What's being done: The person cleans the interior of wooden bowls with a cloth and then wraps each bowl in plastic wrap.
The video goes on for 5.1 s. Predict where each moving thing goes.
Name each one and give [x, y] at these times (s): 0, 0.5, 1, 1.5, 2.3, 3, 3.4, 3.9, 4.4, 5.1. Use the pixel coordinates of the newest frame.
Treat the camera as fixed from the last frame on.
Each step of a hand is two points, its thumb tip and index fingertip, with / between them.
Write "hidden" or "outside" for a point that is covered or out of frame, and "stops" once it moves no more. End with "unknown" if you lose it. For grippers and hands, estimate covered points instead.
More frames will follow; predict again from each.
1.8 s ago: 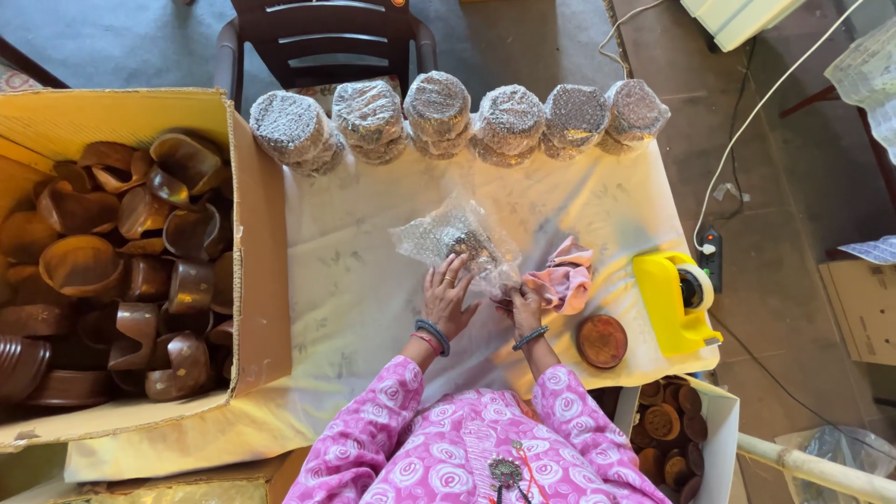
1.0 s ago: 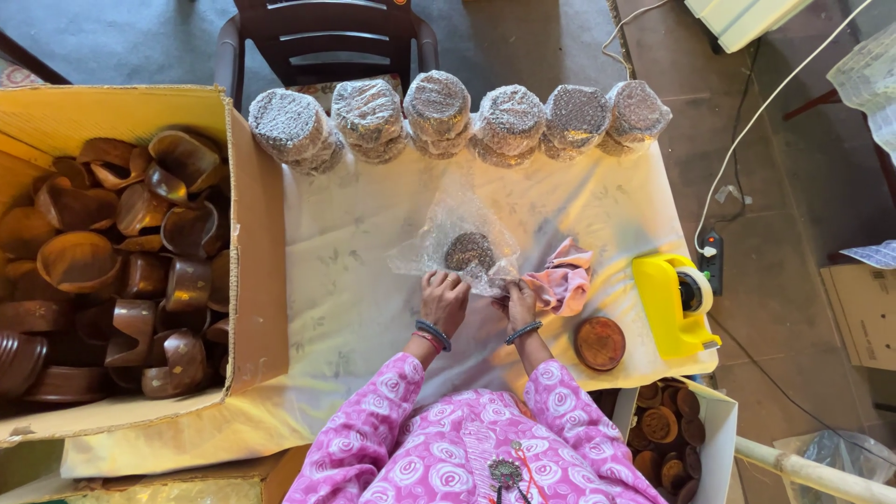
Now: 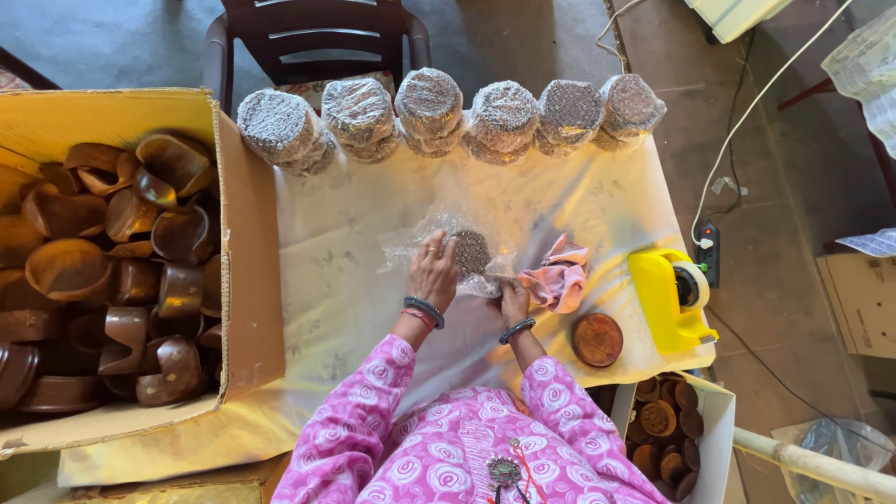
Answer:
round wooden bowl: [466, 252] [466, 252] [462, 258] [466, 261] [459, 281] [460, 262] stops
clear bubble wrap sheet: [454, 249] [453, 248] [454, 250] [462, 250] [458, 272] [457, 249] [453, 255] [455, 254] stops
left hand: [453, 268]/[450, 239] [485, 285]/[477, 234] [474, 267]/[479, 236] [461, 294]/[452, 233] [455, 310]/[439, 252] [441, 247]/[420, 244] [416, 287]/[404, 283] [436, 294]/[437, 297] [436, 272]/[439, 262] [465, 301]/[468, 264]
right hand: [503, 276]/[496, 279] [507, 288]/[508, 286] [439, 265]/[444, 238] [464, 286]/[488, 235] [467, 310]/[480, 263] [486, 268]/[488, 276] [482, 294]/[488, 287] [495, 292]/[492, 295] [501, 291]/[502, 279] [522, 262]/[524, 261]

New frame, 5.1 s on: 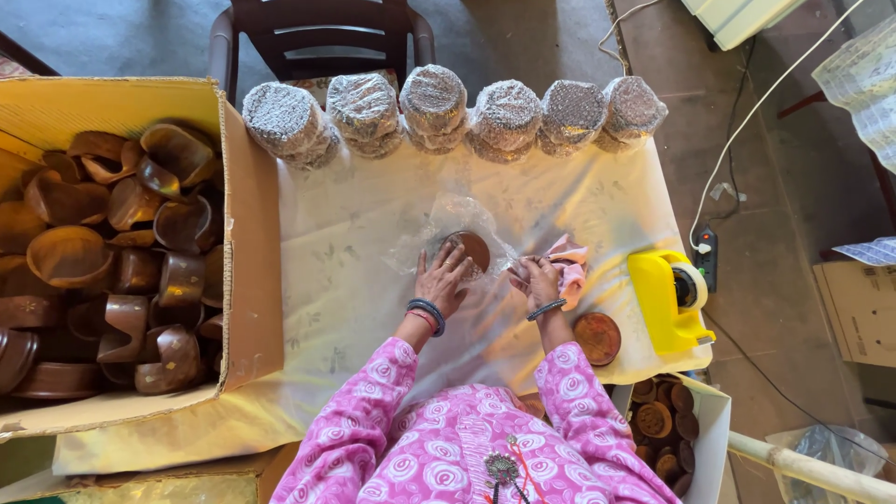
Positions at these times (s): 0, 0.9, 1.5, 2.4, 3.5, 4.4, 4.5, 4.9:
left hand: [465, 295]/[469, 259] [459, 282]/[472, 255] [472, 280]/[468, 258] [471, 277]/[470, 260] stops
right hand: [523, 258]/[525, 257] [486, 293]/[491, 283] [484, 273]/[480, 264] [476, 262]/[476, 253] [474, 265]/[476, 261] [481, 251]/[477, 242] [480, 263]/[471, 250] [480, 271]/[471, 256]

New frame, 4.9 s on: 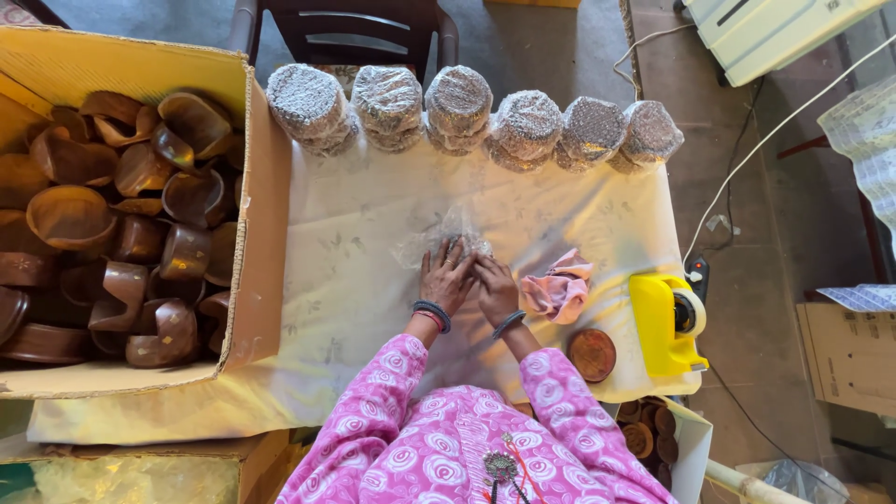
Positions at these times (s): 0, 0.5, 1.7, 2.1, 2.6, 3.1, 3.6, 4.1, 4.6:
left hand: [474, 277]/[476, 250] [475, 277]/[473, 250] [473, 278]/[463, 252] [470, 276]/[472, 253] [473, 278]/[470, 259] [416, 256]/[385, 249] [425, 256]/[425, 263] [453, 254]/[454, 247] [454, 268]/[454, 248]
right hand: [484, 276]/[477, 260] [488, 257]/[488, 242] [472, 251]/[473, 246] [475, 277]/[473, 268] [471, 266]/[474, 245] [466, 267]/[471, 245] [468, 267]/[473, 245] [466, 267]/[472, 245] [468, 269]/[465, 247]

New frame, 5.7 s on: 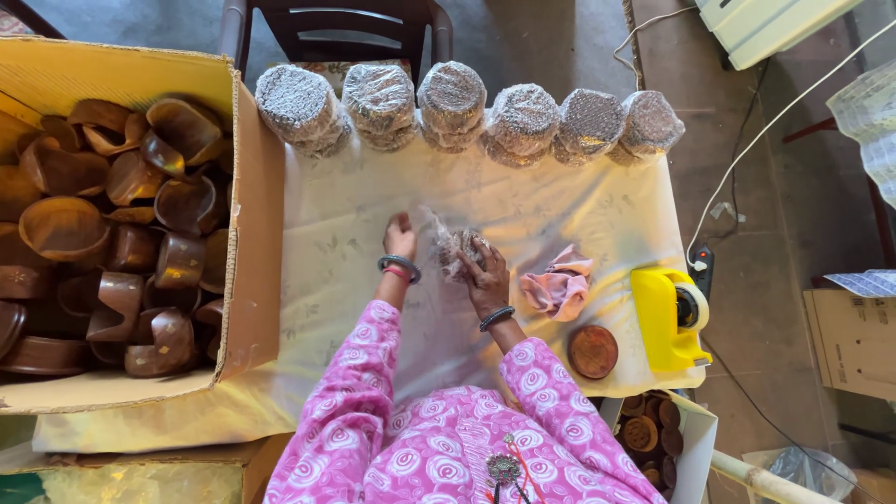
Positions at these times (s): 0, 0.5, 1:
left hand: [413, 229]/[415, 218] [439, 233]/[445, 227] [458, 261]/[461, 241]

